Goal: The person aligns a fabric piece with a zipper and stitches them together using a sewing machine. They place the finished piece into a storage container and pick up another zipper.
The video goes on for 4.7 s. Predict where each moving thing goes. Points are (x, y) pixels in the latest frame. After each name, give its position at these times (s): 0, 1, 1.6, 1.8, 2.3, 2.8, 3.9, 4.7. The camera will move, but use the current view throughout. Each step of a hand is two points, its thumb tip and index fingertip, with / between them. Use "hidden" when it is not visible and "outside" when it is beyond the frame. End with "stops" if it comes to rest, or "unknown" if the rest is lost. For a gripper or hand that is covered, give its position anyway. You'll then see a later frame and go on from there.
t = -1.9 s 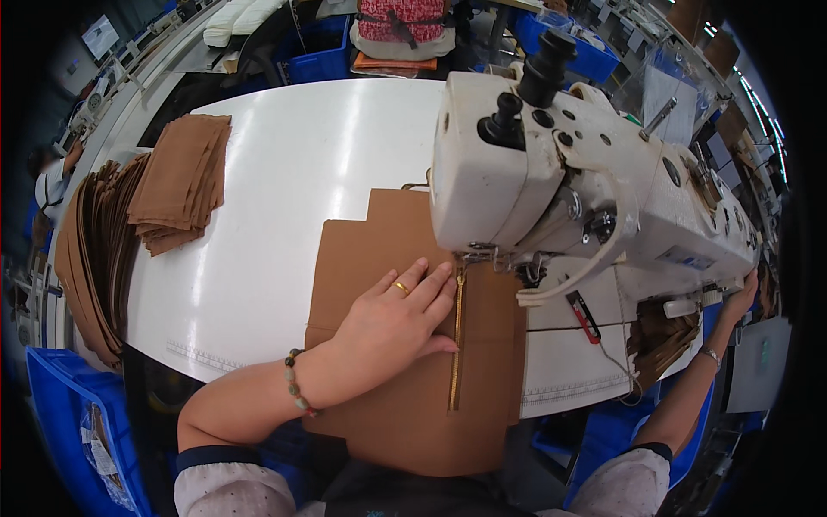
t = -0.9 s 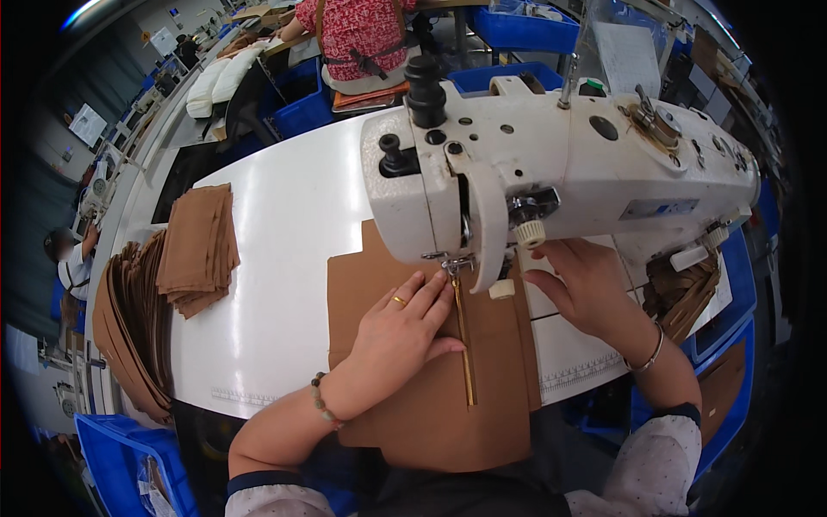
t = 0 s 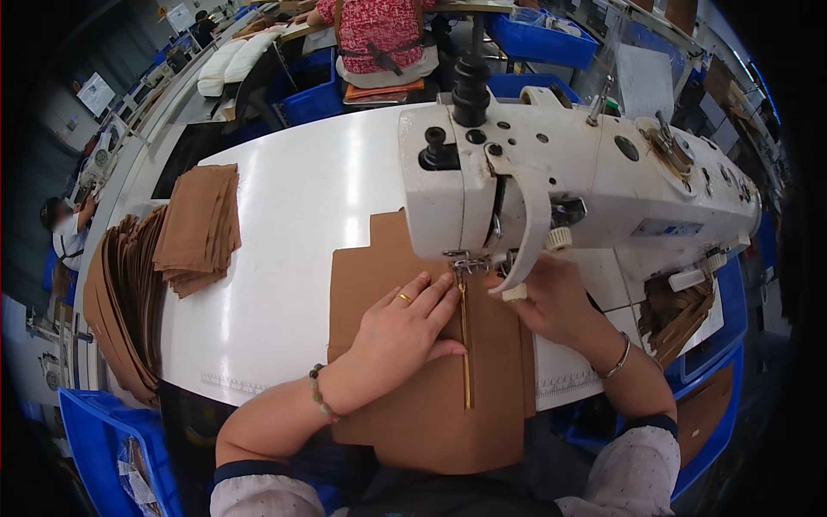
left hand: (457, 346)/(453, 289) (456, 351)/(447, 289) (455, 350)/(447, 289) (455, 348)/(448, 288) (455, 339)/(450, 282) (454, 335)/(443, 279) (453, 353)/(442, 290) (428, 378)/(422, 394)
right hand: (503, 280)/(496, 273) (468, 338)/(468, 297) (466, 342)/(480, 316) (465, 339)/(473, 306) (467, 330)/(472, 296) (468, 327)/(480, 303) (472, 316)/(489, 301) (475, 412)/(473, 393)

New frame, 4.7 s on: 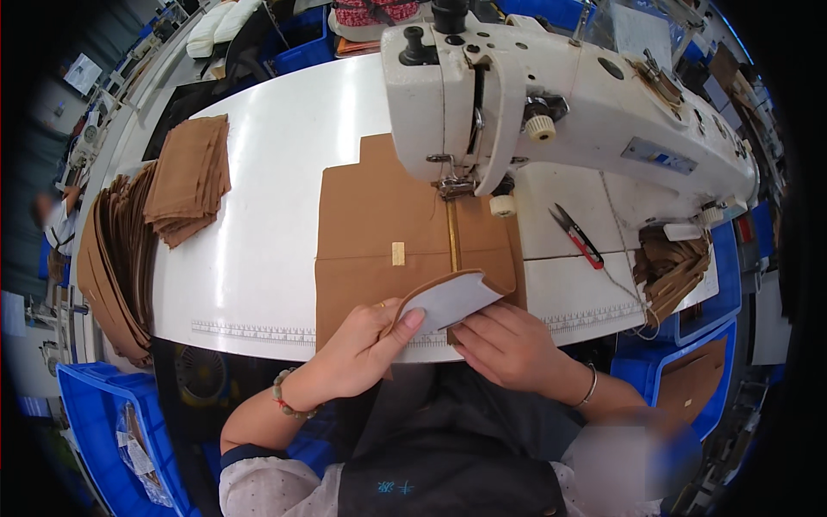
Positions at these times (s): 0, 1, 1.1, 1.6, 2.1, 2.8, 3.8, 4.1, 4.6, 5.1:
brown fabric panel with gold zipper: (420, 255) (421, 257) (420, 256) (420, 257) (421, 258) (418, 237) (416, 211) (417, 211) (416, 210) (413, 199)
left hand: (416, 307)/(412, 329) (439, 372)/(457, 336) (440, 373)/(457, 336) (455, 401)/(456, 340) (441, 351)/(455, 320) (449, 314)/(450, 245) (445, 293)/(436, 240) (439, 299)/(438, 256) (445, 308)/(444, 256) (443, 280)/(441, 230)
right hand: (467, 351)/(464, 329) (480, 374)/(459, 356) (482, 374)/(459, 357) (527, 351)/(526, 345) (472, 353)/(466, 332) (471, 325)/(467, 253) (465, 299)/(463, 247) (464, 300)/(463, 255) (464, 299)/(463, 255) (462, 274)/(470, 242)

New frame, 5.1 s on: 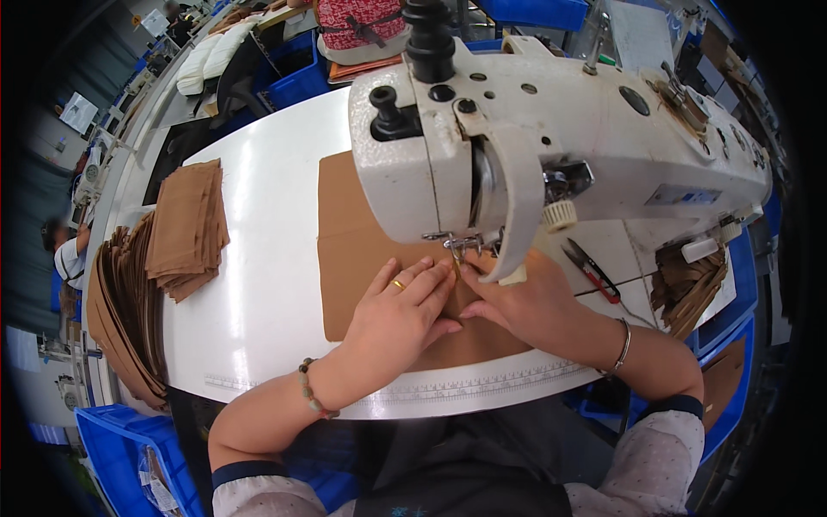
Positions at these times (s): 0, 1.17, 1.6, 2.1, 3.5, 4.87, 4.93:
brown fabric panel with gold zipper: (416, 246) (400, 246) (407, 248) (405, 248) (393, 227) (390, 217) (390, 218)
left hand: (453, 328)/(448, 277) (436, 289)/(431, 290) (438, 321)/(456, 282) (438, 327)/(455, 283) (464, 329)/(451, 273) (462, 310)/(451, 256) (462, 312)/(448, 257)
right hand: (473, 319)/(479, 285) (487, 306)/(476, 288) (490, 324)/(477, 308) (498, 333)/(498, 327) (484, 293)/(478, 270) (479, 287)/(473, 262) (479, 289)/(474, 263)

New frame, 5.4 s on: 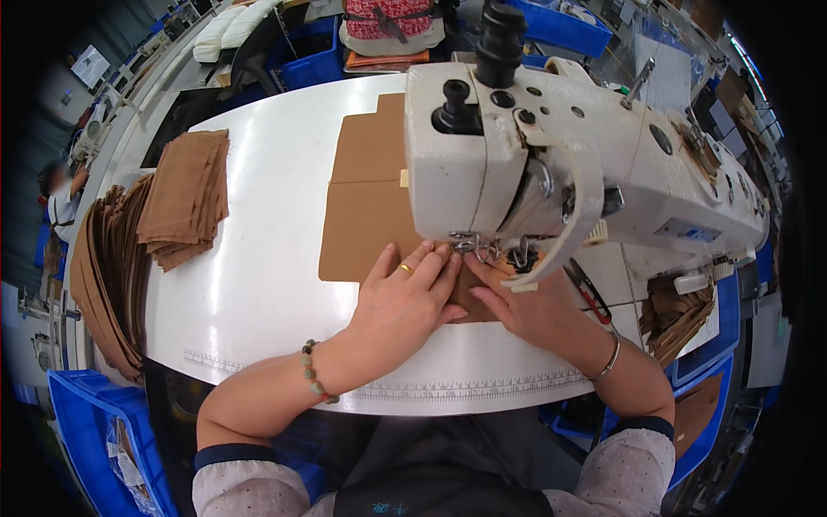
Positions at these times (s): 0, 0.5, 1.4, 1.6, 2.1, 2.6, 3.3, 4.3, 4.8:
brown fabric panel with gold zipper: (402, 209) (411, 206) (398, 210) (409, 207) (415, 207) (415, 206) (402, 208) (509, 270) (508, 269)
red-handled thread snips: (591, 295) (591, 295) (591, 295) (591, 295) (591, 295) (591, 295) (591, 295) (636, 301) (638, 312)
left hand: (458, 314)/(449, 259) (462, 309)/(456, 260) (471, 318)/(460, 269) (468, 308)/(455, 266) (470, 306)/(455, 272) (471, 305)/(456, 271) (484, 317)/(479, 279) (399, 331)/(426, 302) (485, 320)/(486, 283)

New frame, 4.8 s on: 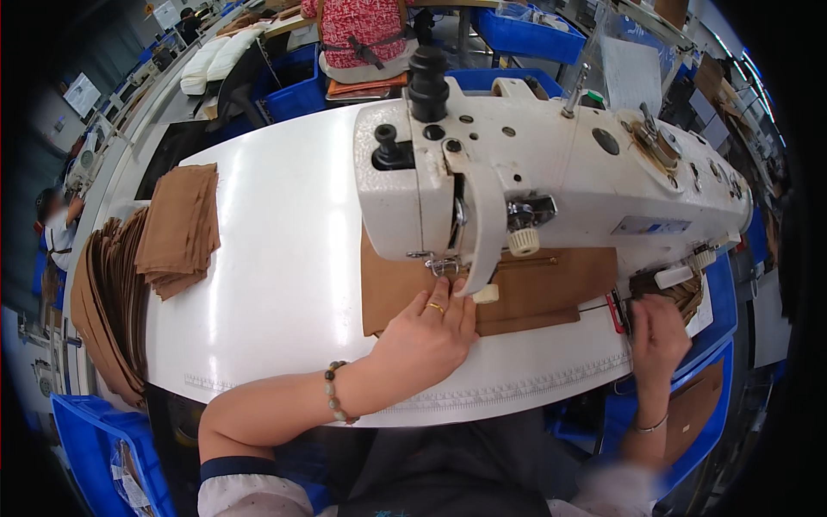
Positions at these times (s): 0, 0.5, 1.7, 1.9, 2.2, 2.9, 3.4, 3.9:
brown fabric panel with gold zipper: (485, 282) (478, 277) (483, 278) (511, 276) (504, 282) (478, 275) (454, 268) (453, 260)
left hand: (466, 333)/(464, 297) (458, 326)/(465, 297) (456, 299)/(475, 268) (457, 310)/(479, 276) (457, 318)/(481, 281) (426, 304)/(445, 289) (391, 343)/(396, 306) (437, 231)/(441, 208)
right hand: (645, 309)/(646, 305) (751, 196)/(739, 188) (558, 387)/(565, 373) (474, 382)/(468, 362) (522, 293)/(521, 256) (493, 315)/(489, 295) (496, 309)/(474, 281) (502, 316)/(477, 281)

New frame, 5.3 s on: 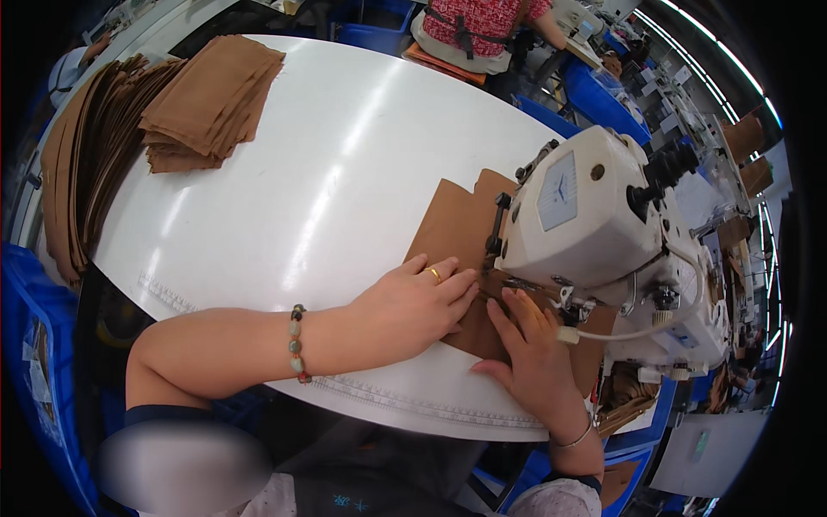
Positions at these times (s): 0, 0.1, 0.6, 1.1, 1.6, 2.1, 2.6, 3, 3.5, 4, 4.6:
brown fabric panel with gold zipper: (498, 278) (498, 281) (500, 277) (504, 281) (503, 281) (504, 278) (507, 277) (500, 280) (507, 296) (505, 302) (506, 303)
left hand: (447, 329)/(470, 287) (454, 328)/(474, 285) (460, 326)/(476, 284) (467, 325)/(474, 285) (469, 322)/(477, 283) (469, 325)/(478, 283) (469, 326)/(475, 285) (466, 327)/(475, 286) (451, 326)/(463, 290) stops
right hand: (471, 367)/(494, 304) (474, 367)/(497, 302) (479, 362)/(501, 291) (744, 316)/(737, 313) (728, 358)/(728, 357) unknown

